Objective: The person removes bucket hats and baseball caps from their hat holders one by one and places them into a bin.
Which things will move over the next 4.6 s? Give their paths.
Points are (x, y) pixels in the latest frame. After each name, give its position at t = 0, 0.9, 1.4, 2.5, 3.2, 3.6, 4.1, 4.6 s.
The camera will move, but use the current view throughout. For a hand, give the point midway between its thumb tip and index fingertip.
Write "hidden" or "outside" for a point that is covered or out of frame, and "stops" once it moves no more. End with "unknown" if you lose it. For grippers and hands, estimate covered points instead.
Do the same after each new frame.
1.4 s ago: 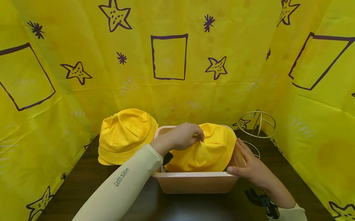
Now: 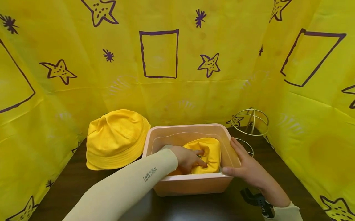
yellow bucket hat: (206, 155) (204, 157) (204, 156) hidden (190, 159) stops

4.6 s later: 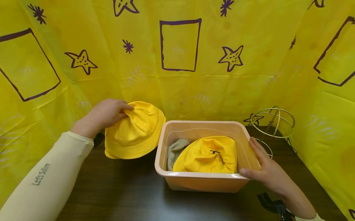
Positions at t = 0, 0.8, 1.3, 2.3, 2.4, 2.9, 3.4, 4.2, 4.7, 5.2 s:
yellow bucket hat with green leaf emblem: (135, 130) (125, 113) (113, 89) (164, 76) (170, 78) (197, 92) (220, 120) (205, 135) (209, 153) (213, 153)
left hand: (127, 113) (102, 94) (85, 71) (133, 55) (139, 57) (167, 68) (195, 96) (188, 116) (200, 142) (209, 163)

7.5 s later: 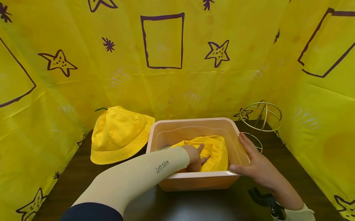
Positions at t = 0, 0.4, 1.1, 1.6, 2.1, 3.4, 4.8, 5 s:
yellow bucket hat with green leaf emblem: (211, 153) (211, 153) (207, 154) (196, 156) stops
yellow bucket hat with green stem and chin strap: (120, 134) (120, 134) (120, 134) (120, 134) (120, 134) (120, 134) (115, 143) (115, 143)
left hand: (201, 165) (202, 165) (201, 164) (188, 152) (145, 128) (113, 115) stops

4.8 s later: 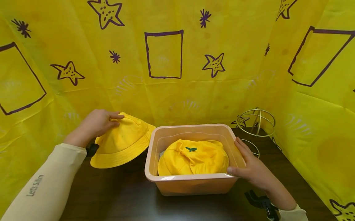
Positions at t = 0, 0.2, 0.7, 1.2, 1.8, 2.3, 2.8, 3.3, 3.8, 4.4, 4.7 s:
yellow bucket hat with green stem and chin strap: (123, 141) (123, 140) (122, 140) (121, 134) (115, 125) (114, 122) (111, 113) (114, 98) (127, 87) (162, 89) (182, 108)
left hand: (118, 121) (118, 120) (118, 119) (112, 112) (99, 105) (97, 100) (88, 91) (90, 74) (101, 60) (132, 60) (153, 76)

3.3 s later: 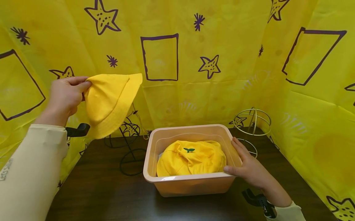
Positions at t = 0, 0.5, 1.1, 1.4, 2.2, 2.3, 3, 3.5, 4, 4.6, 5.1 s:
yellow bucket hat with green stem and chin strap: (110, 102) (121, 91) (151, 92) (170, 108) (186, 141) (186, 143) (197, 151) (200, 151) (204, 154) (206, 156) (207, 153)
left hand: (88, 79) (98, 65) (128, 64) (149, 80) (173, 116) (175, 117) (185, 144) (192, 159) (193, 165) (191, 174) (197, 161)

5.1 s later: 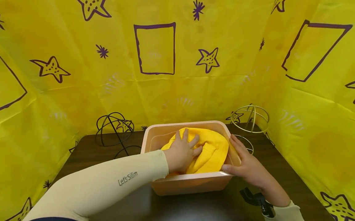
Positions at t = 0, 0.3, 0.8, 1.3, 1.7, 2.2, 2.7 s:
left hand: (195, 159) (199, 158) (200, 166) (200, 170) (200, 169) (199, 168) (193, 164)

